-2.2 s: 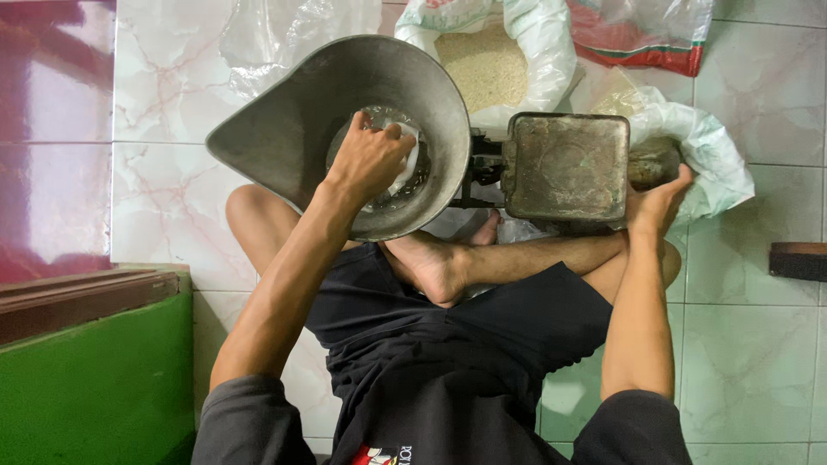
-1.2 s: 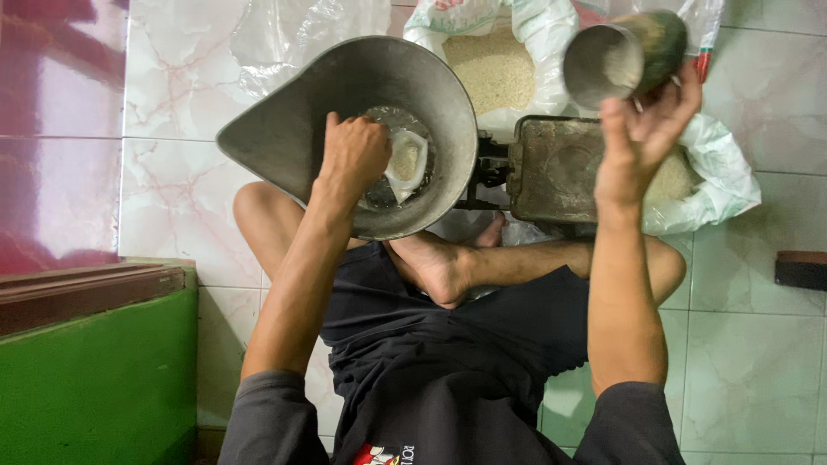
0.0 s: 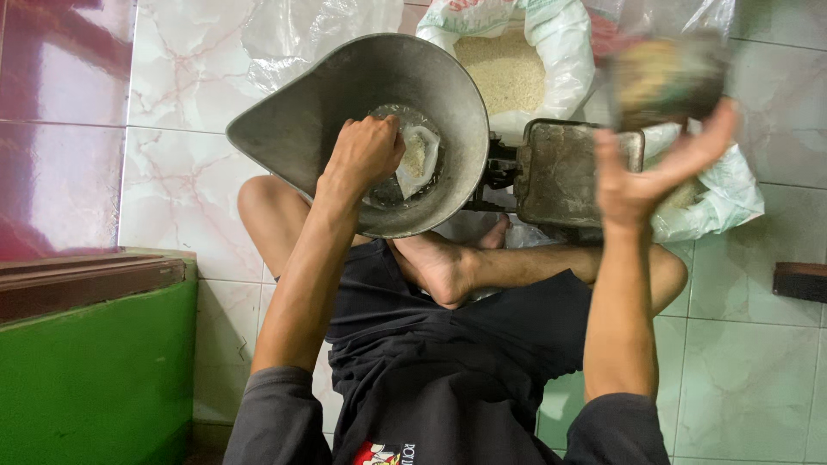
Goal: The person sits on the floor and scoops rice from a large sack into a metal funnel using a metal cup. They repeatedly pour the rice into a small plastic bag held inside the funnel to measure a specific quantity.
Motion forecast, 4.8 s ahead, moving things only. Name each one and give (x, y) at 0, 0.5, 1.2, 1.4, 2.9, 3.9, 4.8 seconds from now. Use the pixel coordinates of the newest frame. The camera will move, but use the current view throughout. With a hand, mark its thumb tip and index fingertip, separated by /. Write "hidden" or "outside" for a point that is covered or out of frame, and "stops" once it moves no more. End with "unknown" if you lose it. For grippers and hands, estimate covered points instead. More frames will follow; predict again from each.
worn metal cup: (665, 78) (681, 184) (711, 181) (739, 150) (723, 135) (701, 171) (453, 90)
left hand: (396, 135)/(386, 141) (381, 139)/(396, 127) (386, 138)/(401, 122) (399, 136)/(388, 135) (389, 134)/(381, 139) stops
right hand: (599, 135)/(730, 115) (649, 184)/(715, 188) (710, 182)/(735, 203) (740, 165)/(761, 179) (681, 148)/(763, 162) (708, 179)/(717, 198) (440, 149)/(504, 74)

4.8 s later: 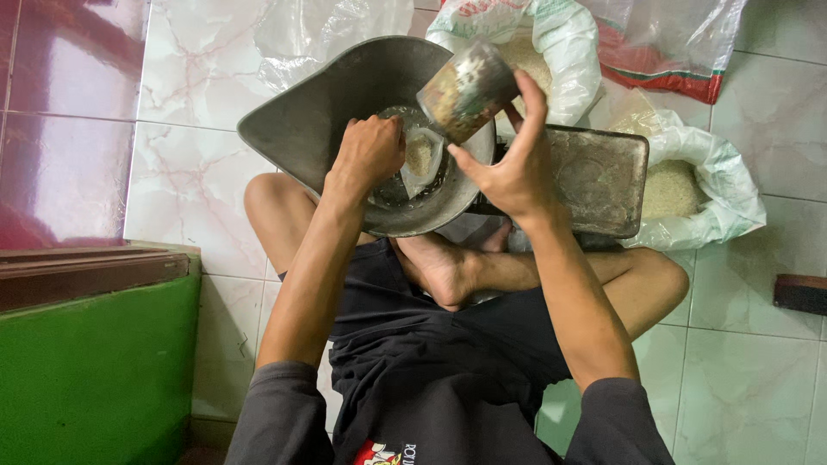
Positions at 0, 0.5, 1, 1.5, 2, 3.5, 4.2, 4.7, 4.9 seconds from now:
worn metal cup: (468, 90) (495, 86) (742, 165) (683, 182) (705, 193) (514, 79) (478, 95) (678, 186) (687, 189)
left hand: (396, 135)/(391, 143) (395, 135)/(391, 140) (394, 135)/(388, 143) (396, 136)/(389, 143) (395, 136)/(388, 142) (392, 136)/(389, 144) (413, 141)/(400, 150) (399, 138)/(391, 144) (398, 140)/(391, 144)
right hand: (452, 149)/(520, 75) (486, 138)/(547, 71) (763, 186)/(761, 173) (649, 182)/(720, 190) (691, 193)/(732, 214) (492, 136)/(571, 68) (460, 149)/(531, 84) (659, 192)/(706, 193) (658, 191)/(723, 197)

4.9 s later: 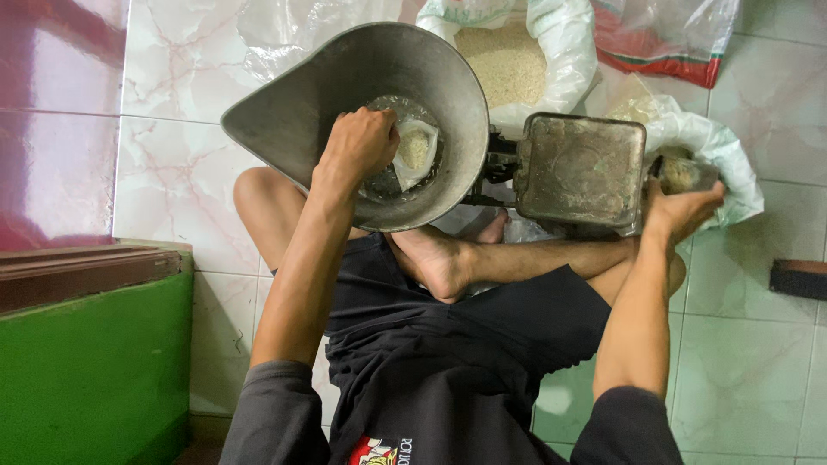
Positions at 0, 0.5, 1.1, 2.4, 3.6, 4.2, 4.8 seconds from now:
worn metal cup: (685, 176) (701, 183) (619, 74) (682, 179) (688, 84) (459, 69) (610, 61)
right hand: (656, 178)/(721, 183) (694, 181)/(726, 207) (597, 119)/(680, 80) (663, 178)/(722, 192) (680, 114)/(735, 98) (441, 121)/(508, 37) (558, 119)/(676, 71)

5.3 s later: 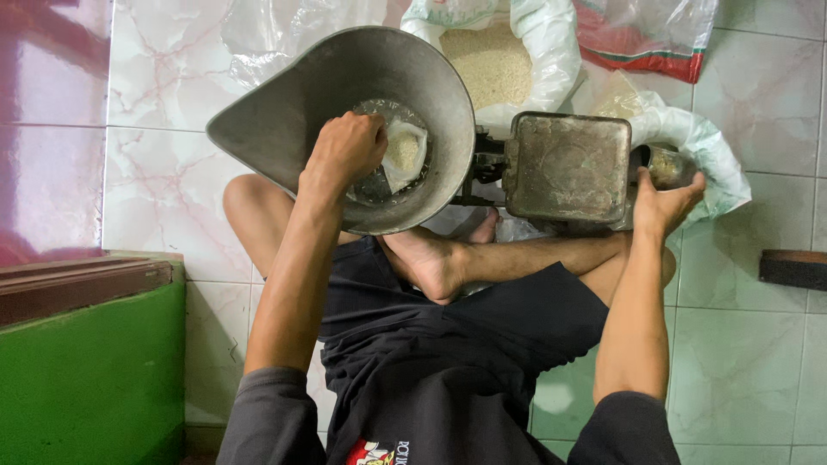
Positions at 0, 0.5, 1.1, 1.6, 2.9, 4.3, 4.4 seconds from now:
worn metal cup: (665, 168) (663, 168) (643, 77) (462, 60) (662, 170) (611, 69) (591, 56)
left hand: (377, 133)/(368, 140) (378, 136)/(370, 143) (379, 133)/(369, 139) (378, 132)/(370, 141) (411, 173)/(411, 140) (395, 138)/(378, 128) (387, 136)/(374, 143)
right hand: (645, 168)/(703, 173) (648, 168)/(697, 182) (633, 113)/(699, 83) (443, 121)/(516, 35) (642, 172)/(702, 178) (593, 113)/(676, 66) (574, 105)/(663, 46)

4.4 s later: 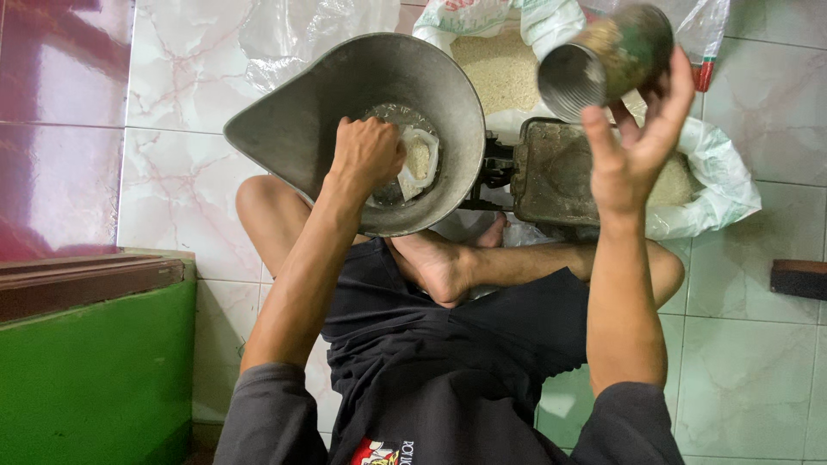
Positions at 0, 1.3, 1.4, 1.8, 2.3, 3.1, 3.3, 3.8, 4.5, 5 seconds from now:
worn metal cup: (606, 62) (710, 169) (675, 176) (683, 182) (688, 97) (433, 110) (455, 102) (701, 166) (663, 174) (704, 150)
left hand: (398, 139)/(386, 145) (395, 139)/(383, 147) (394, 142)/(384, 148) (393, 142)/(382, 149) (391, 138)/(379, 150) (384, 146)/(381, 149) (391, 140)/(383, 137) (404, 154)/(410, 158) (421, 178)/(418, 148) (419, 134)/(395, 117)
right hand: (588, 110)/(678, 53) (692, 164)/(756, 191) (655, 175)/(713, 182) (664, 178)/(722, 195) (702, 126)/(745, 116) (423, 153)/(460, 91) (437, 154)/(494, 93) (690, 173)/(745, 184) (637, 178)/(697, 182) (709, 165)/(724, 169)

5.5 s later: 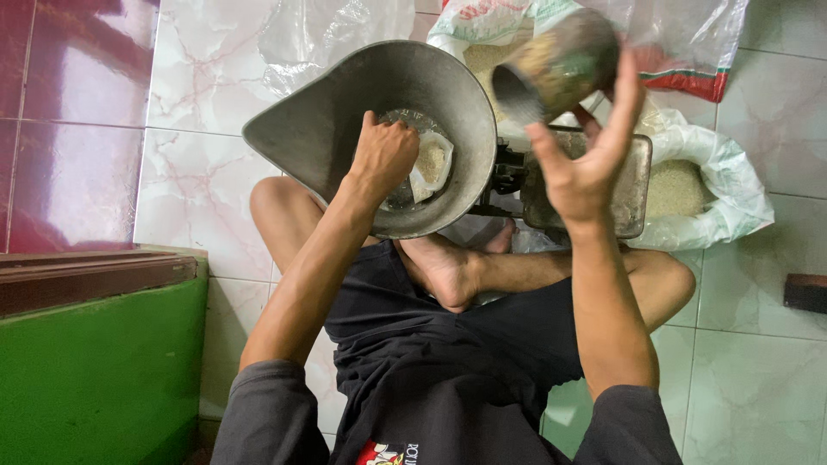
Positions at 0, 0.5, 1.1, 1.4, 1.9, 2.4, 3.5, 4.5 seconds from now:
worn metal cup: (557, 68) (462, 99) (712, 178) (678, 181) (726, 141) (493, 91) (715, 180) (726, 168)
left hand: (404, 141)/(405, 151) (400, 142)/(402, 146) (417, 145)/(408, 146) (409, 151)/(403, 152) (406, 146)/(398, 146) (404, 145)/(400, 144) (426, 156)/(422, 164) (414, 132)/(418, 123)
right hand: (534, 124)/(628, 54) (449, 150)/(507, 78) (698, 177)/(764, 199) (650, 182)/(710, 188) (737, 164)/(749, 158) (481, 143)/(547, 76) (694, 189)/(761, 193) (736, 180)/(763, 191)

